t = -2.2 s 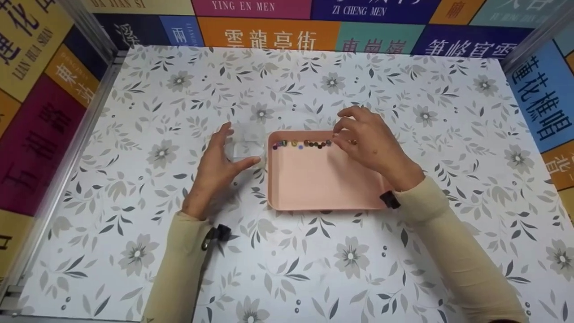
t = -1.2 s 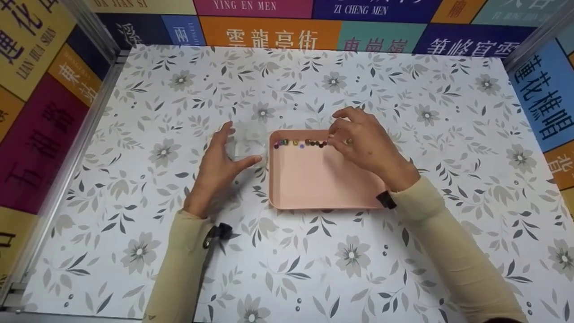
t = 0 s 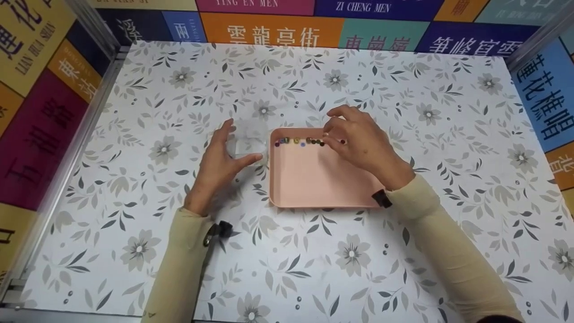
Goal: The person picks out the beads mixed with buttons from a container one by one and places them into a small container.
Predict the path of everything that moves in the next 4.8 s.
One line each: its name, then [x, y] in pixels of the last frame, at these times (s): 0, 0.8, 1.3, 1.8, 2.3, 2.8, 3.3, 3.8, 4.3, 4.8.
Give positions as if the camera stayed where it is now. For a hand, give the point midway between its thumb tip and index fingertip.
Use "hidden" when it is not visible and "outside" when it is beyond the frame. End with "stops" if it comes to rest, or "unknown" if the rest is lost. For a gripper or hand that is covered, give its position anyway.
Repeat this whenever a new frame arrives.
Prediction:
small brownish bead: [324, 135] [315, 135] [310, 135] [305, 136] [300, 136] [296, 137] [291, 138] [287, 139] [282, 140] [276, 141]
right hand: [328, 134] [320, 134] [315, 135] [311, 134] [306, 135] [302, 136] [297, 137] [292, 137] [287, 138] [280, 140]

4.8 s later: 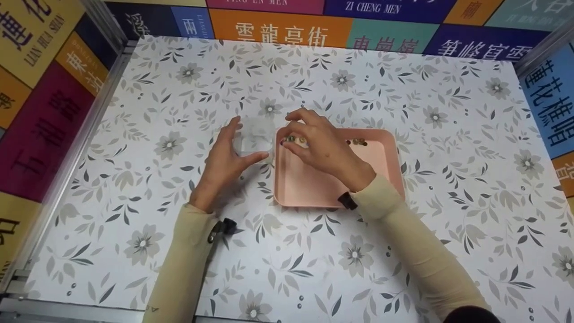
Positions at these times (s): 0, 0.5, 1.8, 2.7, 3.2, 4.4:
small brownish bead: [283, 139] [280, 141] [269, 143] [256, 139] [249, 137] [249, 137]
right hand: [287, 139] [285, 140] [275, 142] [275, 141] [275, 141] [299, 135]

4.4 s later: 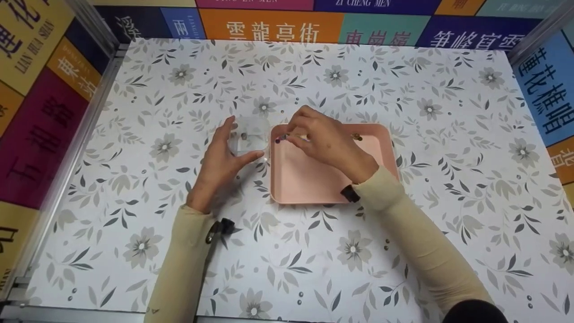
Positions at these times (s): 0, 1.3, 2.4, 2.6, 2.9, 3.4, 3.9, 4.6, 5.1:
right hand: [292, 133] [347, 129] [362, 131] [363, 132] [363, 136] [362, 138] [360, 139] [357, 132] [354, 126]

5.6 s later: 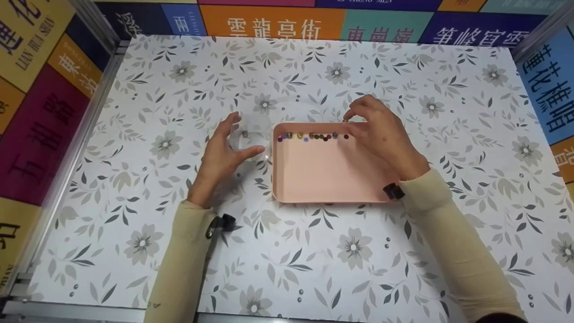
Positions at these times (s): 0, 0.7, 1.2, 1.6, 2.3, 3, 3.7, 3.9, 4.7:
small translucent bead: [344, 122] [339, 121] [333, 122] [330, 123] [321, 124] [313, 125] [309, 126] [308, 126] [302, 126]
right hand: [351, 121] [344, 120] [339, 121] [335, 120] [327, 122] [318, 124] [314, 126] [313, 125] [309, 126]

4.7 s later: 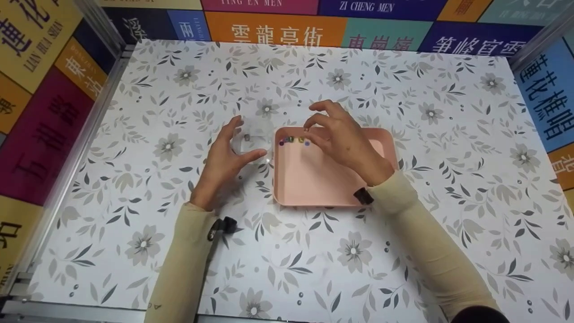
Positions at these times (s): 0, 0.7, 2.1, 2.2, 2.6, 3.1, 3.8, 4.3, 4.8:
small translucent bead: [304, 130] [298, 132] [284, 135] [283, 134] [281, 136] [276, 137] [272, 140] [268, 142] [266, 143]
right hand: [310, 130] [304, 130] [290, 133] [289, 134] [287, 135] [283, 138] [279, 139] [275, 141] [273, 142]

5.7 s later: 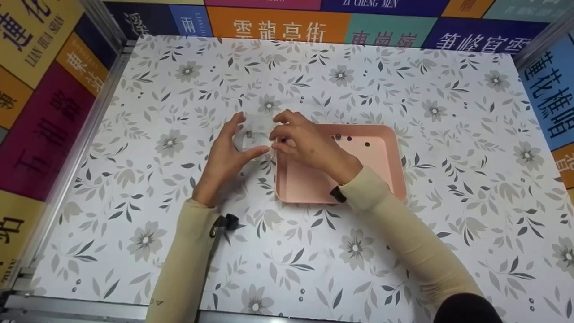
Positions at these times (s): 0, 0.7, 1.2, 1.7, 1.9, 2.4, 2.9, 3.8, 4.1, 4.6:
right hand: [278, 140] [286, 138] [300, 133] [320, 127] [327, 124] [346, 121] [353, 125] [346, 134] stops

